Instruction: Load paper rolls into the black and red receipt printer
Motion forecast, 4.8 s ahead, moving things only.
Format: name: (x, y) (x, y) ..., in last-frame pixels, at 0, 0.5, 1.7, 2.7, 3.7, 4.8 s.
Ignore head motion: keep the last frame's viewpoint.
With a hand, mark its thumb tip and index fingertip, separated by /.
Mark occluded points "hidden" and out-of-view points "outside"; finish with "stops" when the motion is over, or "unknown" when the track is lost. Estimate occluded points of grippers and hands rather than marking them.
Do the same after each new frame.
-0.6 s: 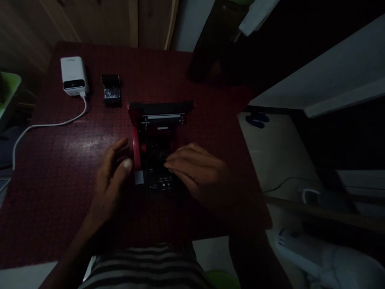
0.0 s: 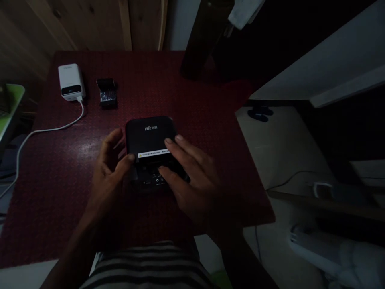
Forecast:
black-wrapped paper roll: hidden hidden (153, 149) hidden (185, 131) (185, 132)
black-wrapped paper roll: (191, 168) (191, 168) (191, 168) (191, 168) (191, 168) (217, 164)
left hand: (136, 149)/(125, 132) (139, 154)/(131, 134) (137, 166)/(130, 144) (136, 166)/(129, 142) (139, 168)/(129, 144) (136, 163)/(131, 144)
right hand: (167, 168)/(157, 173) (167, 169)/(156, 167) (185, 173)/(183, 159) (153, 141)/(145, 143) (182, 136)/(184, 128) (207, 171)/(205, 157)

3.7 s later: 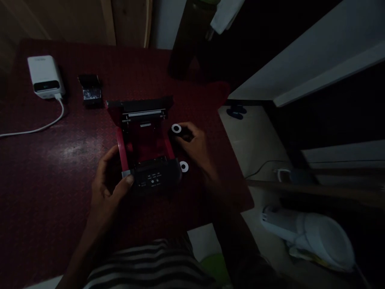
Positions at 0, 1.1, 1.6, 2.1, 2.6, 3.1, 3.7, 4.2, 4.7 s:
black-wrapped paper roll: (183, 167) (208, 162) (144, 147) (144, 148) (141, 148) (147, 150) hidden hidden hidden
left hand: (133, 171)/(120, 146) (129, 167)/(122, 147) (129, 168)/(121, 147) (129, 168)/(121, 147) (128, 168)/(122, 150) (103, 96)/(116, 95) (133, 155)/(124, 137) (127, 158)/(122, 139) (129, 169)/(122, 144)
right hand: (173, 136)/(174, 128) (199, 169)/(197, 156) (148, 146)/(140, 147) (146, 146)/(138, 149) (147, 157)/(139, 168) (157, 156)/(152, 168) (161, 169)/(155, 175) (164, 175)/(160, 167) (179, 182)/(173, 167)

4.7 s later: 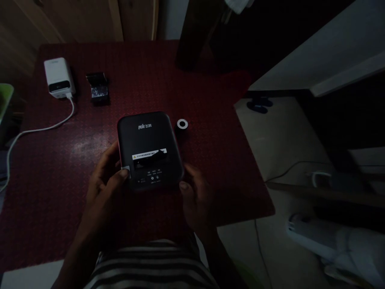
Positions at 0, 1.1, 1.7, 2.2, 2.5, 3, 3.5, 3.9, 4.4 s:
black-wrapped paper roll: (181, 127) (181, 127) (181, 127) (181, 127) (181, 127) (181, 127) (181, 127) (183, 126) (204, 154)
black-wrapped paper roll: hidden (145, 142) (143, 140) (233, 147) (190, 157) (201, 156) (188, 160) stops
right hand: (181, 180)/(177, 164) (146, 136)/(137, 141) (149, 142)/(138, 140) (209, 154)/(215, 140) (189, 163)/(186, 152) (197, 163)/(196, 152) (198, 171)/(193, 152) (183, 135)/(181, 120) (192, 156)/(176, 137)

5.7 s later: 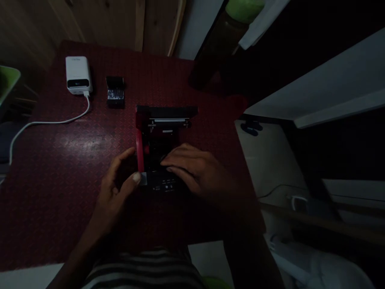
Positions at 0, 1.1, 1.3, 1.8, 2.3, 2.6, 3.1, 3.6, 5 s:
black and red receipt printer: (163, 153) (163, 159) (163, 159) (164, 161) (165, 161) (165, 161) (165, 160) (164, 156) (162, 155)
left hand: (139, 167)/(136, 147) (150, 159)/(141, 136) (147, 160)/(140, 138) (145, 171)/(140, 148) (146, 173)/(141, 152) (143, 174)/(136, 151) (146, 172)/(141, 152) (145, 175)/(140, 151) (147, 176)/(139, 151)
right hand: (165, 167)/(154, 176) (173, 174)/(160, 173) (176, 178)/(164, 168) (187, 184)/(196, 161) (188, 183)/(194, 161) (189, 184)/(195, 162) (194, 181)/(198, 162) (175, 156)/(160, 154) (161, 144)/(150, 144)

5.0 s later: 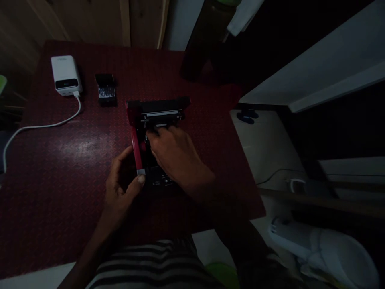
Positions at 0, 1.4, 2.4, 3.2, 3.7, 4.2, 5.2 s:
black-wrapped paper roll: (155, 141) (192, 131) stops
black-wrapped paper roll: hidden (192, 163) (175, 149) (156, 146) stops
right hand: (156, 138)/(146, 140) (183, 137)/(188, 124) (186, 154)/(173, 145) (161, 143)/(148, 146) (162, 156)/(158, 166) (175, 162)/(165, 169) (170, 169)/(167, 169)

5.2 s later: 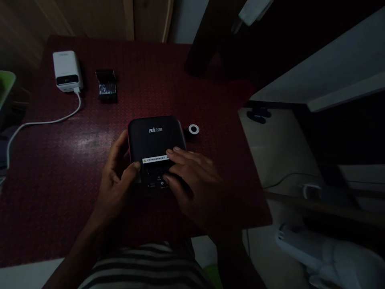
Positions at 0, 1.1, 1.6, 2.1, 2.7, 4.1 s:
black-wrapped paper roll: (156, 148) (156, 148) (156, 148) (156, 148) (152, 143) (190, 164)
left hand: (140, 159)/(130, 130) (138, 166)/(131, 142) (139, 167)/(134, 142) (137, 171)/(131, 143) (138, 172)/(131, 144) (138, 169)/(131, 147)
right hand: (166, 172)/(162, 171) (182, 180)/(186, 161) (181, 179)/(184, 161) (163, 147)/(150, 151) (156, 145)/(144, 143) (210, 154)/(208, 144)

